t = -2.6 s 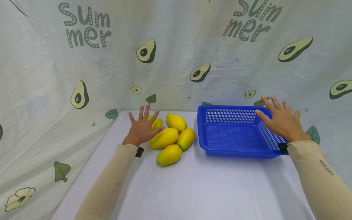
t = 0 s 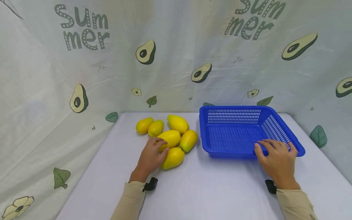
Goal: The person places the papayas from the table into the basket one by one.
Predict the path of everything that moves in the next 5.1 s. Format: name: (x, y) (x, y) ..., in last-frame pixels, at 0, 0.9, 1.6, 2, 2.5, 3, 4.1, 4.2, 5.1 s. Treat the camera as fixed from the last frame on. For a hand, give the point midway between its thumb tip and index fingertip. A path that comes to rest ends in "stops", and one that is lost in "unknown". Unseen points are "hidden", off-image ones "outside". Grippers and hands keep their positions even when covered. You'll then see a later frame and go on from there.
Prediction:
yellow papaya: (173, 158) (173, 158) (173, 158) (173, 159) (173, 159) (174, 159) (171, 147) (171, 145) (174, 134)
left hand: (168, 148) (170, 152) (174, 158) (174, 159) (174, 160) (174, 161) (171, 149) (170, 146) (174, 134)

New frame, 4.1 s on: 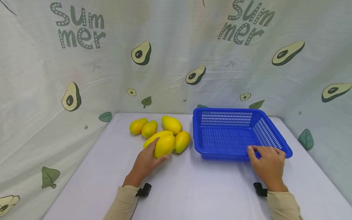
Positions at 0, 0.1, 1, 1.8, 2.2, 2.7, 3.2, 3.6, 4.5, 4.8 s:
yellow papaya: (164, 147) (164, 145) (167, 134) (178, 121) (186, 117) (197, 115) (205, 115) (217, 112) (232, 115) (231, 115)
left hand: (164, 149) (163, 147) (167, 134) (179, 122) (187, 117) (197, 114) (207, 115) (219, 113) (235, 114) (233, 115)
right hand: (256, 149) (255, 149) (255, 150) (254, 150) (252, 150) (248, 152) stops

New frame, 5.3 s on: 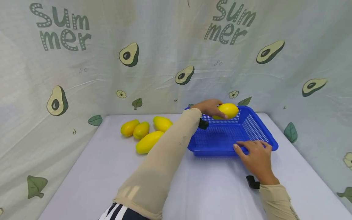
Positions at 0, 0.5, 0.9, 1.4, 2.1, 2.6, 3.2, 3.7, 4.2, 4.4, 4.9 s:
yellow papaya: (226, 111) (229, 113) (229, 113) (216, 131) stops
left hand: (228, 112) (229, 114) (230, 115) (235, 98) (224, 102) unknown

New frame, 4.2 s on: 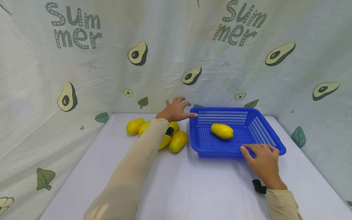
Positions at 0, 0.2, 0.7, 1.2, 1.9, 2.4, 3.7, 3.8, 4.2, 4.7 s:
left hand: (195, 110) (192, 111) (187, 114) (186, 120) (183, 123) (180, 126) (177, 139) (178, 139) (175, 138) (166, 138)

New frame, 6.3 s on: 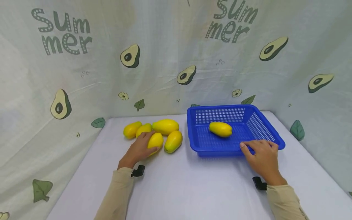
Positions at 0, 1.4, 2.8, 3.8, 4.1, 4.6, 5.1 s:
large yellow papaya: (152, 144) (151, 144) (153, 138) (164, 123) (167, 119) (175, 114) (180, 111)
left hand: (157, 141) (151, 143) (154, 132) (165, 117) (168, 112) (176, 107) (179, 104)

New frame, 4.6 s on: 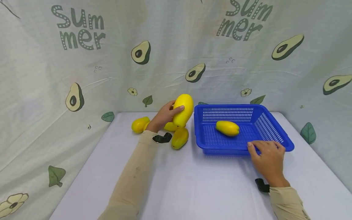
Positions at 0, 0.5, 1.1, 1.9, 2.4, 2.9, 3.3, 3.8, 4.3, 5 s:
large yellow papaya: (183, 111) (188, 108) (200, 108) (205, 103) (211, 106) (212, 109) (211, 110) (210, 112) (214, 131) (214, 131)
left hand: (183, 104) (187, 101) (201, 102) (208, 97) (216, 102) (217, 106) (215, 105) (214, 107) (210, 106) (200, 105)

